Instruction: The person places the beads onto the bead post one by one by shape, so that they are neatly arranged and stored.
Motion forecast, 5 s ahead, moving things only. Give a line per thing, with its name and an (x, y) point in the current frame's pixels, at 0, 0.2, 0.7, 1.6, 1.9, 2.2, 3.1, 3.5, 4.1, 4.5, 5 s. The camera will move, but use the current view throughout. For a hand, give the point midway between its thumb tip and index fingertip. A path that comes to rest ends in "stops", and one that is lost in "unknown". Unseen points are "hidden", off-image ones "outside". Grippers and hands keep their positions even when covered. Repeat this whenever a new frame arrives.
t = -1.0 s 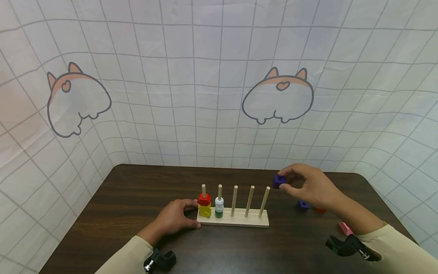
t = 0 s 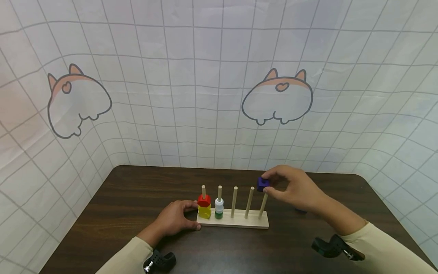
purple cube bead: (263, 183) (260, 185) (251, 184) (238, 185) (236, 186) (236, 187) (234, 201) (233, 208) (232, 215) stops
right hand: (262, 183) (259, 184) (251, 185) (238, 184) (236, 185) (235, 187) (238, 191) (235, 199) (235, 203) (242, 205) (255, 214)

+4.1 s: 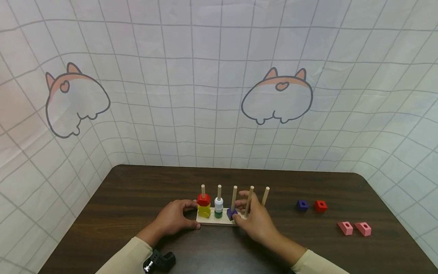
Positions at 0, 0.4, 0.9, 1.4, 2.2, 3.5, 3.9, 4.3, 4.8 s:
purple cube bead: (302, 205) (302, 205) (302, 205) (302, 205) (302, 205) (287, 187) (278, 182) (271, 179) (261, 178)
right hand: (235, 202) (241, 204) (255, 213) (279, 206) (295, 201) (285, 187) (277, 182) (270, 179) (260, 179)

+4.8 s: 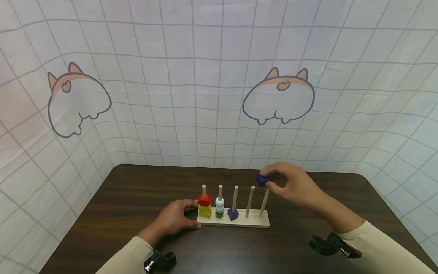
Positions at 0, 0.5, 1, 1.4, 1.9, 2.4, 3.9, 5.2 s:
purple cube bead: (262, 179) (250, 182) (241, 184) (236, 186) (235, 191) (235, 195) (233, 209) (233, 209)
right hand: (262, 179) (250, 181) (241, 182) (237, 185) (235, 189) (239, 184) (241, 199) (302, 198)

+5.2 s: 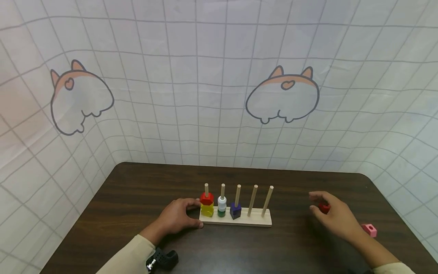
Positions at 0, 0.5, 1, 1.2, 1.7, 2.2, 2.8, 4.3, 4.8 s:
red cube bead: (324, 208) (324, 206) (319, 203) (312, 199) (301, 190) (293, 183) (281, 180) (251, 182) (243, 182)
right hand: (305, 198) (316, 200) (312, 200) (306, 197) (297, 188) (290, 183) (279, 180) (249, 182) (242, 182)

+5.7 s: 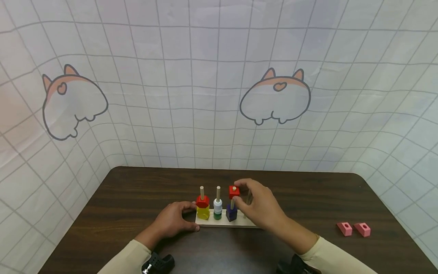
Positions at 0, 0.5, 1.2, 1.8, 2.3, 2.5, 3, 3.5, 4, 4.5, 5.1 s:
red cube bead: (234, 191) (234, 193) (233, 204) stops
pink trapezoid bead: (344, 228) (344, 228) (344, 228) (344, 228) (344, 228) (344, 228) (344, 228) (344, 228) (344, 226) (336, 225) (326, 223)
right hand: (233, 190) (235, 188) (236, 195) (240, 203) (258, 215) (273, 215) (316, 213) (332, 217) (332, 219) (329, 219) (321, 219)

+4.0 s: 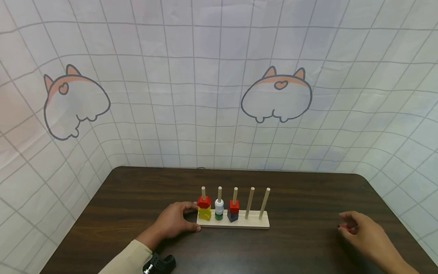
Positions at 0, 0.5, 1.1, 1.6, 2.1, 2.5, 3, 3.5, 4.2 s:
pink trapezoid bead: (348, 228) (340, 226) (329, 224) (303, 218) (295, 206) (290, 197) (282, 188) (266, 188) (258, 195)
right hand: (335, 220) (332, 220) (324, 220) (301, 214) (291, 203) (287, 195) (279, 187) (263, 188) (254, 193)

